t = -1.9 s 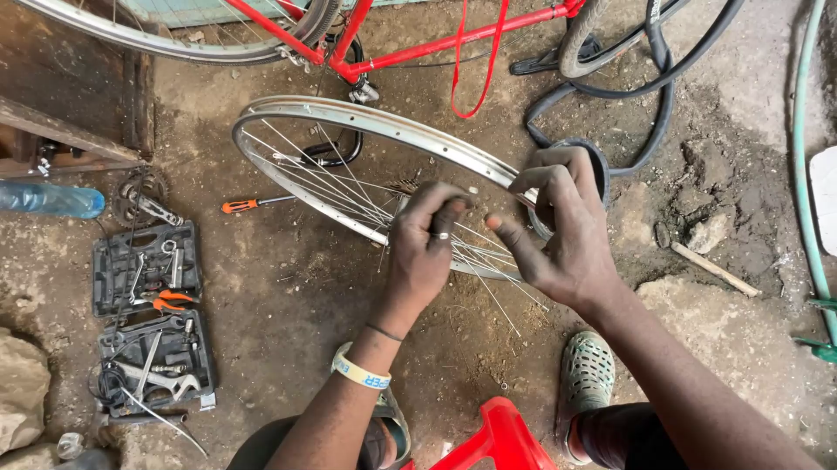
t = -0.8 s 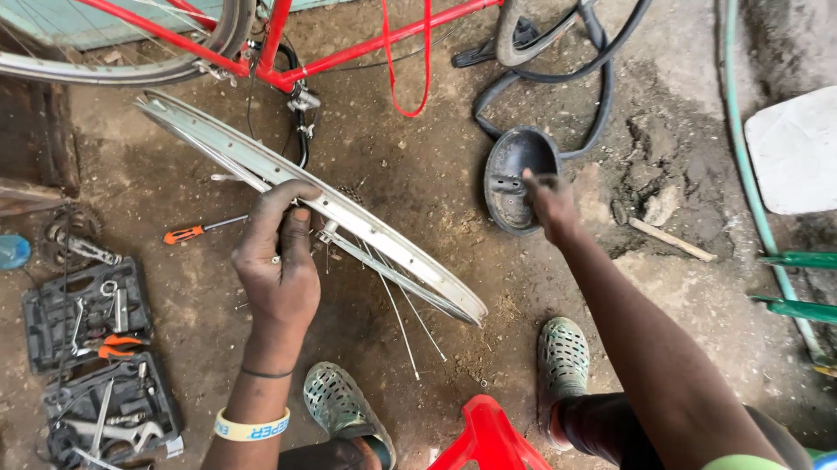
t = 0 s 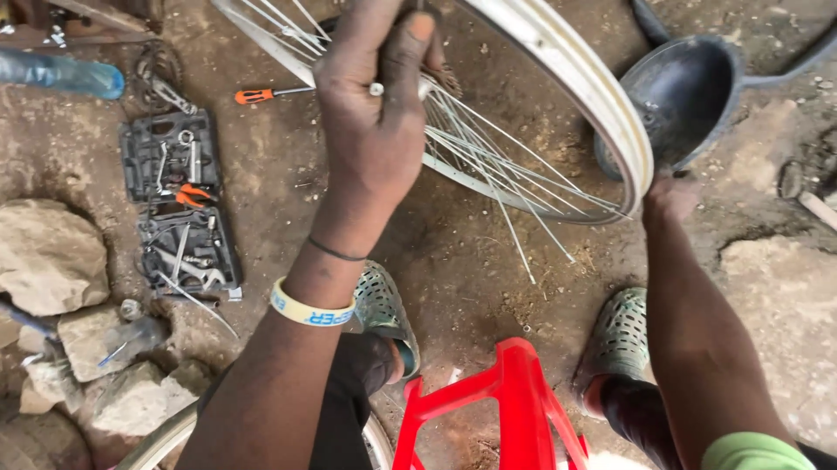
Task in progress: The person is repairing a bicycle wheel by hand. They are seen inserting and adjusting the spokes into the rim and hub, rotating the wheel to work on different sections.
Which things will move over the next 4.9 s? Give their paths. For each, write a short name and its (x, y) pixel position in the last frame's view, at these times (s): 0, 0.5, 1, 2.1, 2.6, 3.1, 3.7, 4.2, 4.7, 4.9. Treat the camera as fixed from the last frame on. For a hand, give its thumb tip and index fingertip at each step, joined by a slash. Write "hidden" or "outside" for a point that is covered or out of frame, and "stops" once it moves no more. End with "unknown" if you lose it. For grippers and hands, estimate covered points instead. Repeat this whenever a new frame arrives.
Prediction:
silver spoked bicycle wheel without tire: (432, 89) (403, 68) (392, 64) (261, 122) (293, 112) (273, 104) (289, 97) (330, 103) (330, 93) (326, 94)
dark gray oval bowl: (670, 107) (651, 202) (635, 259) stops
left hand: (420, 20)/outside (368, 21)/outside (357, 30)/(368, 3) (378, 115)/(360, 12) (402, 107)/(390, 6) (418, 116)/outside (415, 105)/(406, 79) (360, 100)/(373, 82) (406, 133)/(433, 122) (420, 155)/(450, 146)
right hand: (663, 191)/(670, 183) (636, 249)/(646, 258) (621, 220)/(631, 216) (381, 116)/(374, 95) (409, 97)/(414, 91) (414, 99)/(420, 85) (429, 116)/(437, 108) (423, 133)/(425, 129) (399, 148)/(398, 142) (400, 150)/(400, 144)

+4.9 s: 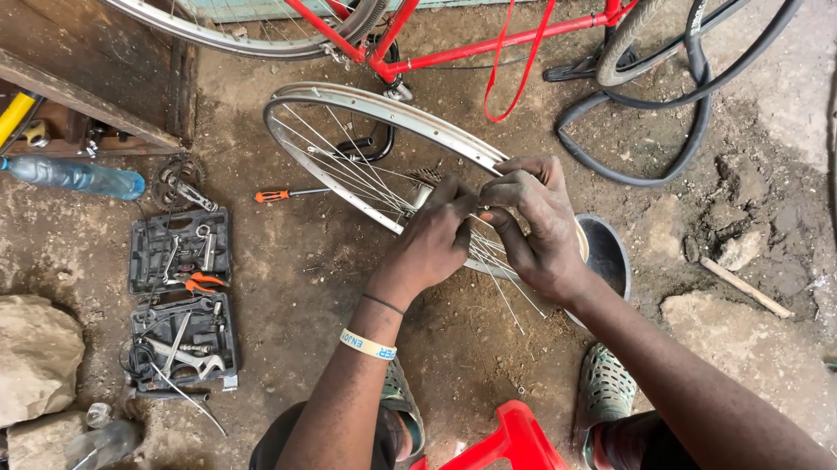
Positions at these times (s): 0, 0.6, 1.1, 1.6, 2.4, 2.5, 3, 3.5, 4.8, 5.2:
silver spoked bicycle wheel without tire: (421, 187) (423, 199) (447, 207) (469, 190) (485, 195) (485, 195) (474, 196) (471, 205) (450, 210) (456, 208)
left hand: (465, 223)/(483, 217) (461, 188)/(470, 186) (501, 199)/(507, 193) (485, 175)/(509, 182) (505, 175)/(520, 188) (503, 176)/(518, 190) (503, 179)/(521, 190) (493, 194)/(517, 183) (500, 206)/(520, 209) (502, 209)/(524, 211)
right hand: (482, 211)/(480, 208) (560, 179)/(560, 183) (544, 173)/(547, 170) (569, 154)/(565, 156) (588, 148)/(579, 155) (587, 149)/(578, 156) (576, 152)/(571, 160) (580, 151)/(575, 156) (569, 167)/(566, 168) (569, 169)/(567, 170)

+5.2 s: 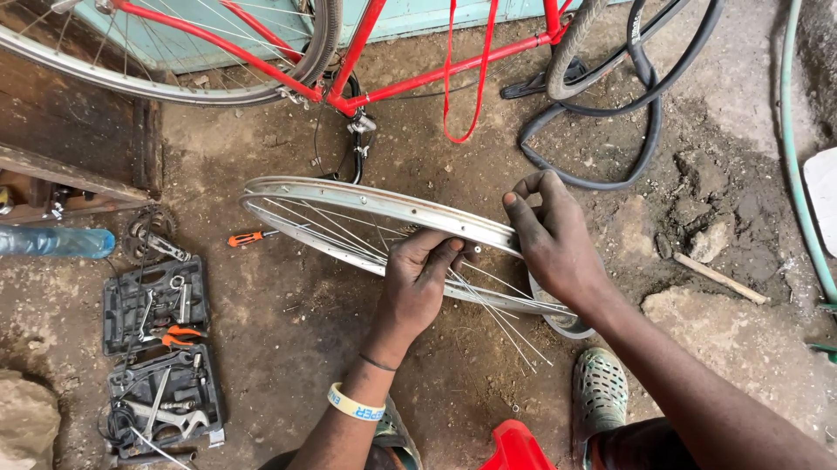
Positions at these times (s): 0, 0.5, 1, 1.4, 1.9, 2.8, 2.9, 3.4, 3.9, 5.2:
silver spoked bicycle wheel without tire: (408, 247) (411, 254) (456, 277) (461, 296) (457, 296) (467, 295) (467, 295) (464, 298) (463, 297) (476, 285)
left hand: (453, 243)/(474, 243) (455, 235)/(457, 226) (465, 244)/(468, 234) (478, 252)/(481, 250) (480, 253)/(486, 248) (483, 252)/(482, 248) (482, 251)/(483, 246) (478, 250)/(477, 243) (475, 249)/(480, 238) (484, 246)/(489, 231)
right hand: (512, 198)/(511, 198) (477, 225)/(471, 220) (461, 232)/(457, 229) (477, 242)/(466, 238) (483, 244)/(472, 244) (484, 240)/(481, 238) (479, 242)/(484, 236) (474, 245)/(474, 235) (481, 242)/(465, 237) (491, 239)/(481, 235)

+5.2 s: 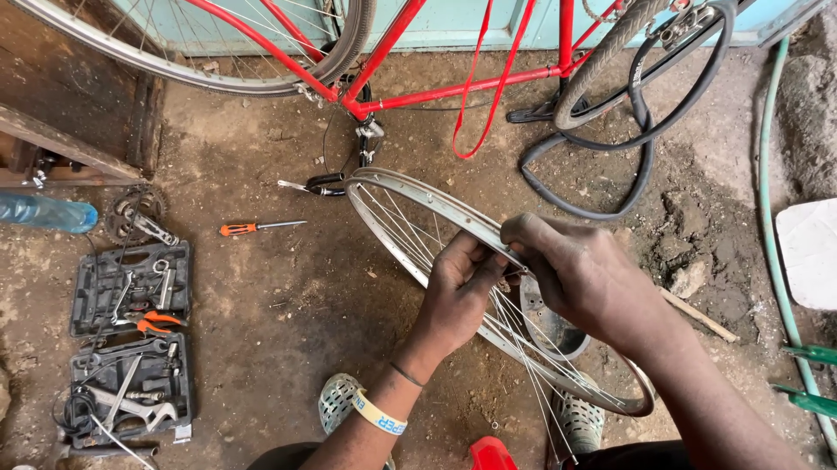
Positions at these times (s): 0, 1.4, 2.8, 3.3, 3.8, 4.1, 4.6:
silver spoked bicycle wheel without tire: (497, 292) (502, 292) (446, 262) (438, 259) (430, 258) (420, 258) (431, 257)
left hand: (506, 256)/(511, 242) (505, 261)/(505, 247) (468, 248)/(480, 245) (461, 251)/(475, 248) (458, 254)/(470, 247) (463, 253)/(471, 245) (475, 248)/(480, 241)
right hand: (520, 248)/(510, 244) (511, 253)/(502, 245) (503, 252)/(500, 239) (491, 252)/(501, 243) (483, 250)/(491, 240) (488, 244)/(496, 237) (501, 239)/(518, 227)

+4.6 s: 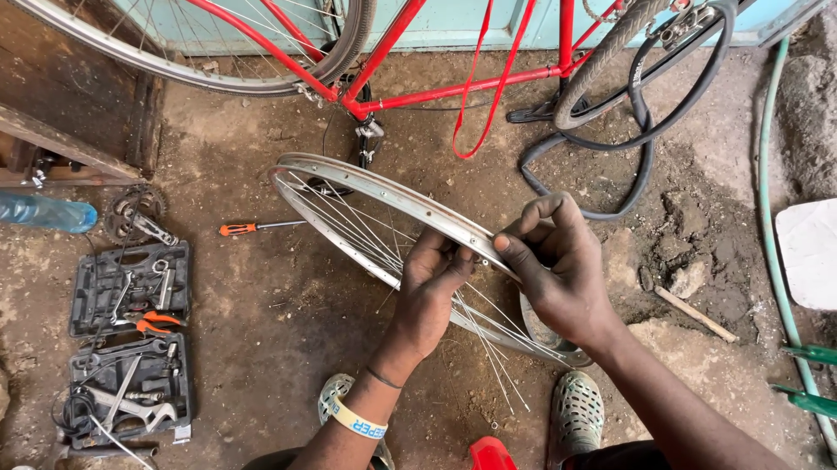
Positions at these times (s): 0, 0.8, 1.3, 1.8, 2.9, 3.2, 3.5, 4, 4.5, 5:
silver spoked bicycle wheel without tire: (429, 258) (419, 259) (422, 256) (420, 255) (411, 252) (406, 247) (406, 241) (417, 249) (391, 242) (409, 237)
left hand: (473, 249)/(478, 242) (462, 250)/(475, 248) (465, 252)/(475, 248) (465, 252)/(476, 244) (468, 249)/(476, 241) (444, 233)/(450, 227) (429, 220)/(430, 215) (454, 243)/(473, 236) (412, 213)/(421, 209) (433, 222)/(406, 232)
right hand: (499, 240)/(517, 228) (486, 243)/(507, 235) (491, 240)/(509, 231) (493, 236)/(509, 227) (491, 232)/(510, 223) (482, 248)/(499, 217) (490, 249)/(486, 248) (471, 243)/(472, 251) (512, 250)/(512, 249) (501, 243)/(498, 239)

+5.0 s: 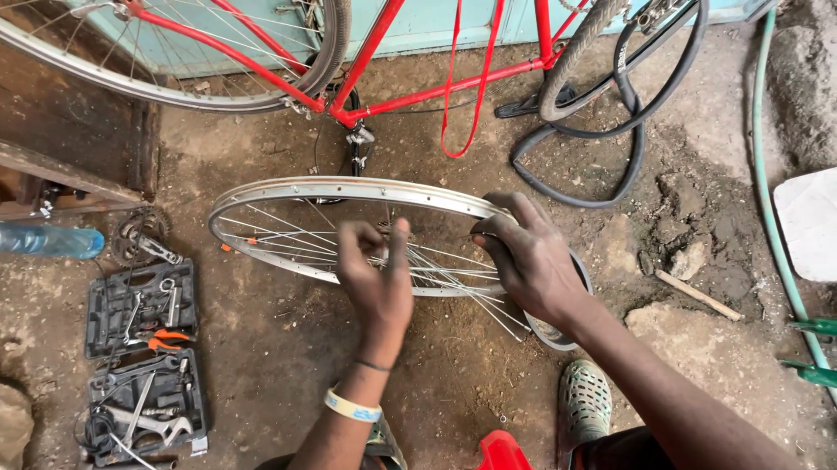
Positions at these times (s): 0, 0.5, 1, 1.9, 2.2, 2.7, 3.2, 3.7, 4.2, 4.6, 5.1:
silver spoked bicycle wheel without tire: (390, 240) (373, 240) (353, 264) (346, 279) (348, 280) (353, 280) (355, 280) (358, 278) (362, 275) (370, 279) (373, 278)
left hand: (411, 225)/(387, 236) (413, 212)/(440, 206) (420, 211)/(428, 192) (392, 207)/(434, 181) (393, 206)/(431, 177) (406, 213)/(440, 187) (406, 212)/(443, 183) (416, 225)/(451, 196) (440, 247)/(452, 229) (441, 248)/(445, 249) (443, 241)/(447, 241)
right hand: (478, 240)/(476, 236) (452, 261)/(442, 265) (452, 247)/(454, 232) (426, 250)/(439, 240) (436, 244)/(445, 235) (438, 243)/(429, 241) (434, 245)/(443, 237) (446, 237)/(439, 237) (472, 215)/(476, 213) (474, 219)/(472, 222) (474, 221)/(473, 223)

